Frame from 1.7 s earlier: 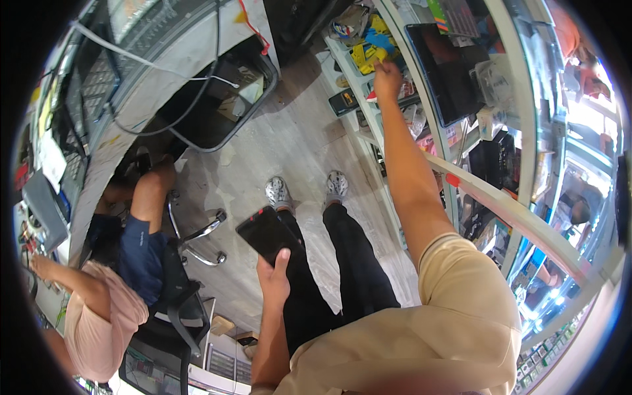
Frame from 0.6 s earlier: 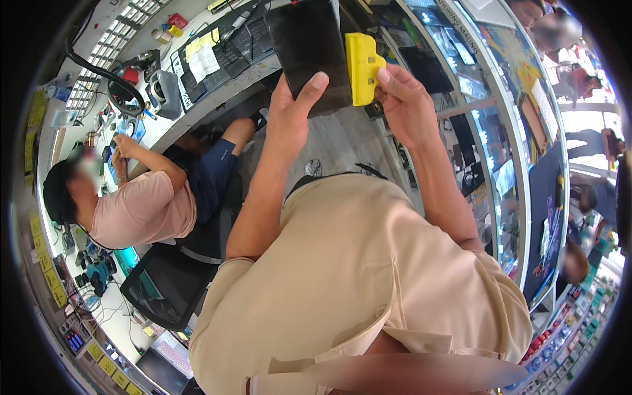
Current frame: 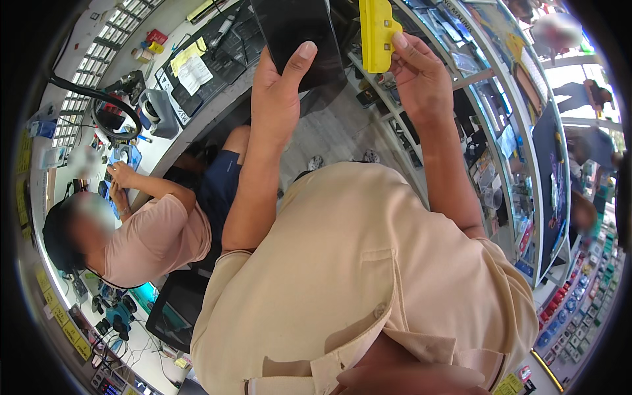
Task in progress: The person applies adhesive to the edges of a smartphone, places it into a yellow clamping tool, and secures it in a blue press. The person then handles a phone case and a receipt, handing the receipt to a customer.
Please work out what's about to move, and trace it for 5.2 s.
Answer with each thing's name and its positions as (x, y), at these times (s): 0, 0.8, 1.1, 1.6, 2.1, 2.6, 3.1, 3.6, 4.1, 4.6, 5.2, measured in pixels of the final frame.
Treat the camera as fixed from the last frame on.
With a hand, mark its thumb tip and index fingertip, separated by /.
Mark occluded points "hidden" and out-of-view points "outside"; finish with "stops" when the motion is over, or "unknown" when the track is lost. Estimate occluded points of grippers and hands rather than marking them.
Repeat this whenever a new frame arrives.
black smartphone: (299, 39) (303, 24) (296, 67) (329, 126) (298, 69) (348, 99) (356, 73) (352, 78) (327, 128) (331, 98) (495, 183)
yellow plastic clamp: (378, 34) (340, 33) (321, 76) (349, 127) (316, 58) (334, 73) (328, 58) (328, 66) (309, 125) (310, 93) (485, 170)
yellow plastic clamp: hidden hidden hidden hidden (355, 84) (368, 71) (404, 81) (378, 74) (337, 122) (340, 88) (514, 167)
blue plastic clamp: (376, 50) (376, 50) (376, 50) (376, 50) hidden hidden hidden hidden (378, 54) (374, 79) (482, 220)
left hand: (311, 43)/(309, 31) (319, 33)/(315, 22) (301, 67)/(295, 63) (334, 126)/(328, 127) (314, 70)/(302, 66) (317, 88)/(334, 82) (353, 79)/(348, 67) (349, 83)/(346, 70) (326, 127)/(319, 125) (331, 95)/(320, 96) (496, 189)/(494, 171)
right hand: (399, 38)/(384, 34) (355, 34)/(343, 30) (348, 78)/(336, 78) (375, 72)/(382, 75) (362, 77)/(352, 73) (368, 67)/(360, 59) (411, 88)/(415, 81) (376, 87)/(370, 69) (380, 59)/(383, 56) (377, 78)/(378, 78) (477, 231)/(482, 230)

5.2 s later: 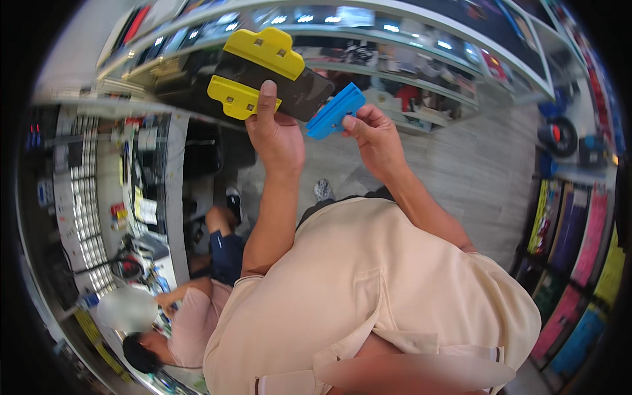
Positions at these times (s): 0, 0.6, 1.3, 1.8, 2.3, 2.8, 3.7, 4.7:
black smartphone: (274, 83) (578, 138) (601, 137) hidden hidden hidden hidden hidden
yellow plastic clamp: (237, 98) (575, 123) (600, 128) hidden hidden hidden hidden hidden
yellow plastic clamp: (266, 51) (586, 131) (605, 142) hidden hidden hidden hidden hidden
blue plastic clamp: (336, 111) (570, 162) (601, 144) hidden hidden hidden hidden hidden
left hand: (268, 89)/(269, 75) (581, 139)/(577, 128) (601, 126)/(599, 126) unknown
right hand: (351, 123)/(358, 115) (573, 169)/(569, 161) (600, 145)/(597, 141) unknown

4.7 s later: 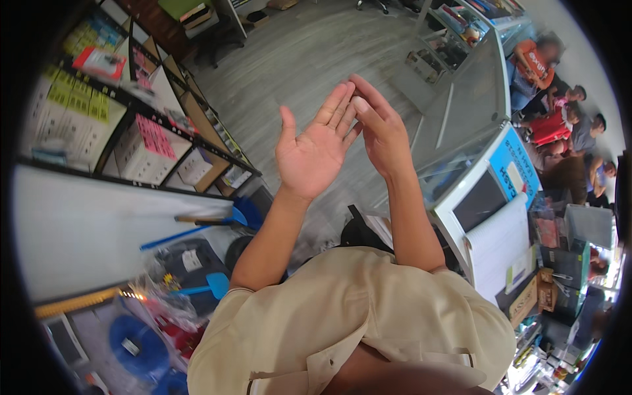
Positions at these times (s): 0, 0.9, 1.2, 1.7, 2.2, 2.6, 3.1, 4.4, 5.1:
left hand: (281, 103)/(343, 84) outside/(309, 5) outside outside outside outside outside stops
right hand: (358, 100)/(350, 81) outside outside outside outside outside outside outside outside

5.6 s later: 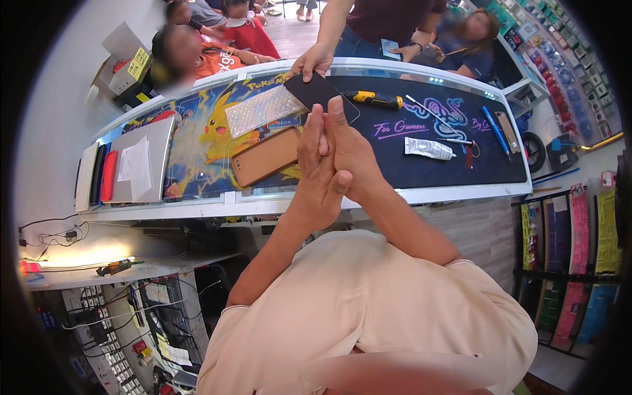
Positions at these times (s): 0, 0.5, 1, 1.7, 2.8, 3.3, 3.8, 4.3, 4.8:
copper-edged smartphone: (322, 97) (322, 97) (322, 97) (329, 123) (234, 352) (230, 378) (200, 361) (230, 323) (231, 309)
SIM ejector pin with tag: hidden hidden hidden hidden hidden hidden (202, 308) (228, 264) (230, 259)
left hand: (347, 171)/(336, 120) (264, 155)/(242, 117) (177, 195)/(200, 141) (286, 124)/(306, 117) (208, 355)/(208, 333) (213, 377)/(209, 362) (183, 328)/(196, 317) (213, 279)/(221, 265) (215, 266)/(223, 260)
right hand: (338, 102)/(307, 132) (354, 134)/(346, 119) (222, 198)/(201, 176) (340, 153)/(352, 112) (267, 260)/(267, 254) (256, 270)/(261, 261) (193, 302)/(188, 302) (229, 259)/(224, 257) (231, 263)/(229, 254)

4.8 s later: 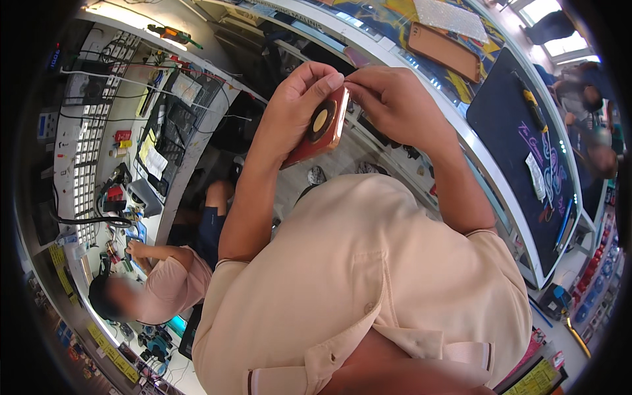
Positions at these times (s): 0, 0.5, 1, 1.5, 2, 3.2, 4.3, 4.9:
copper-edged smartphone: (319, 126) (271, 118) (238, 105) (233, 109) (224, 114) (205, 114) (200, 110) (198, 107)
SIM ejector pin with tag: (349, 85) (333, 94) (272, 136) (271, 135) (270, 137) (242, 133) (237, 124) (239, 135)
left hand: (336, 75)/(339, 80) (236, 92)/(271, 89) (197, 86)/(229, 73) (186, 79)/(217, 69) (175, 86)/(207, 71) (166, 92)/(193, 89) (164, 79)/(188, 79) (155, 89)/(186, 75)
right hand: (349, 89)/(349, 81) (331, 100)/(335, 101) (278, 145)/(290, 149) (277, 145)/(291, 151) (276, 147)/(291, 153) (253, 144)/(259, 141) (247, 135)/(252, 132) (245, 145)/(262, 144)

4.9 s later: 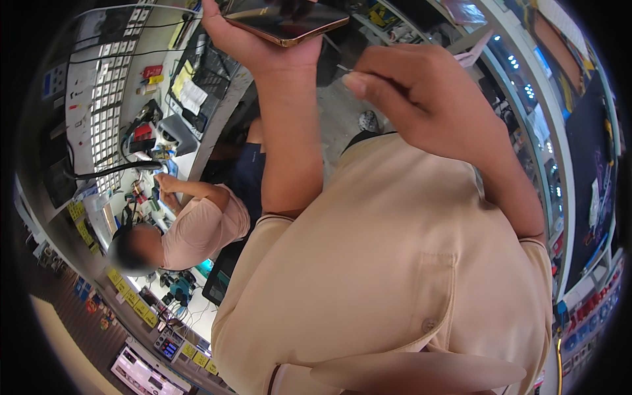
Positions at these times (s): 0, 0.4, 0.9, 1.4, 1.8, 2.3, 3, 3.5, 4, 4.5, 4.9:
copper-edged smartphone: (284, 20) (293, 16) (310, 17) (329, 11) (329, 8) (330, 7) (336, 1) (403, 5) (605, 170) (604, 163) (603, 155)
SIM ejector pin with tag: (347, 69) (328, 51) (347, 60) (370, 54) (384, 54) (389, 55) (395, 56) hidden hidden hidden hidden
left hand: outside outside outside outside outside outside outside outside (597, 132)/(592, 116) (597, 127)/(591, 113) (598, 124)/(597, 120)
right hand: (358, 85)/(377, 88) (340, 67)/(348, 96) (365, 81)/(352, 98) (388, 75)/(372, 94) (401, 75)/(386, 98) unknown

